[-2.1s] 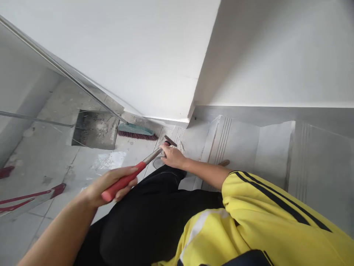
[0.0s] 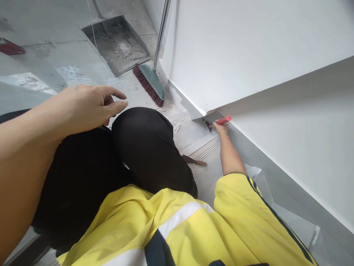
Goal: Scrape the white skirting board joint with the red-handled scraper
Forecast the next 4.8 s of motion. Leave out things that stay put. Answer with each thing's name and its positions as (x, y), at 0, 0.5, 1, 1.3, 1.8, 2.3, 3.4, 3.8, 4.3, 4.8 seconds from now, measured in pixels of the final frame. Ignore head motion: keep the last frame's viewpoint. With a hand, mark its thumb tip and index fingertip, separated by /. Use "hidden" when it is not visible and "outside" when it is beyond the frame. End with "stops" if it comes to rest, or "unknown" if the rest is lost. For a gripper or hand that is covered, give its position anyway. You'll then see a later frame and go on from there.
red-handled scraper: hidden (217, 124) (210, 129) (212, 127) (210, 126) (204, 135) (207, 130) (200, 132) (204, 134) (198, 128)

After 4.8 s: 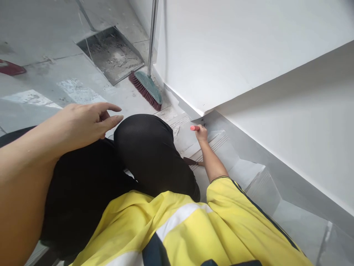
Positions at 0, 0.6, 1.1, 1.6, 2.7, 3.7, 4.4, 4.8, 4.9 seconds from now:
red-handled scraper: (197, 129) (200, 137) (197, 133) (201, 131) (196, 127) (201, 131) (202, 140) (197, 144) (202, 143)
right hand: (197, 129)/(197, 129) (198, 135)/(197, 132) (196, 132)/(195, 130) (199, 128)/(199, 126) (196, 128)/(195, 126) (200, 130)/(199, 127) (197, 139)/(196, 135) (195, 142)/(193, 139) (197, 142)/(195, 138)

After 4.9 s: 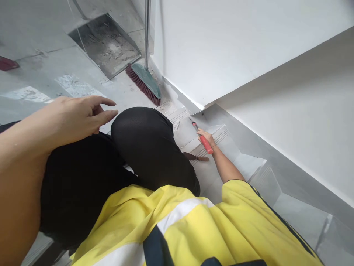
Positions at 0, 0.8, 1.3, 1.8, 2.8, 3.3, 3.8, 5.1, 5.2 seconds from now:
red-handled scraper: (202, 137) (200, 136) (196, 135) (188, 132) (187, 123) (188, 126) (195, 124) (172, 114) (172, 111)
left hand: (116, 112)/(113, 107) (114, 113)/(109, 108) (114, 113)/(110, 108) (110, 113)/(110, 108) (109, 113)/(107, 107) (108, 113)/(106, 107) (104, 114)/(106, 107) (98, 114)/(102, 108) (98, 115)/(101, 108)
right hand: (197, 137)/(195, 133) (198, 134)/(196, 131) (194, 135)/(193, 132) (185, 130)/(184, 126) (185, 121)/(184, 118) (185, 125)/(184, 122) (191, 121)/(190, 117) (175, 113)/(174, 112) (174, 113)/(174, 112)

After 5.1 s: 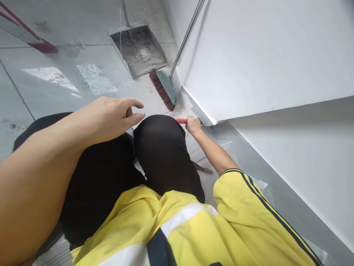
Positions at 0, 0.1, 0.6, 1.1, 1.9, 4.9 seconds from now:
red-handled scraper: (186, 121) (187, 119) (185, 122) (184, 120) (196, 131) (193, 137)
right hand: (189, 122)/(189, 120) (189, 121)/(188, 120) (187, 121)/(186, 120) (186, 122)/(185, 120) (194, 130)/(193, 128) (189, 138)/(188, 139)

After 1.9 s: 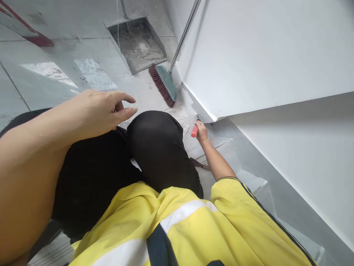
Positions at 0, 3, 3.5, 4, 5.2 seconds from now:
red-handled scraper: (196, 129) (193, 135) (189, 134) (189, 135) (193, 143)
long-handled metal dustpan: (137, 44) hidden hidden (146, 88) (174, 109)
right hand: (194, 128)/(193, 126) (190, 137)/(188, 137) (188, 135)/(189, 136) (188, 137)/(189, 137) (191, 139)/(191, 140)

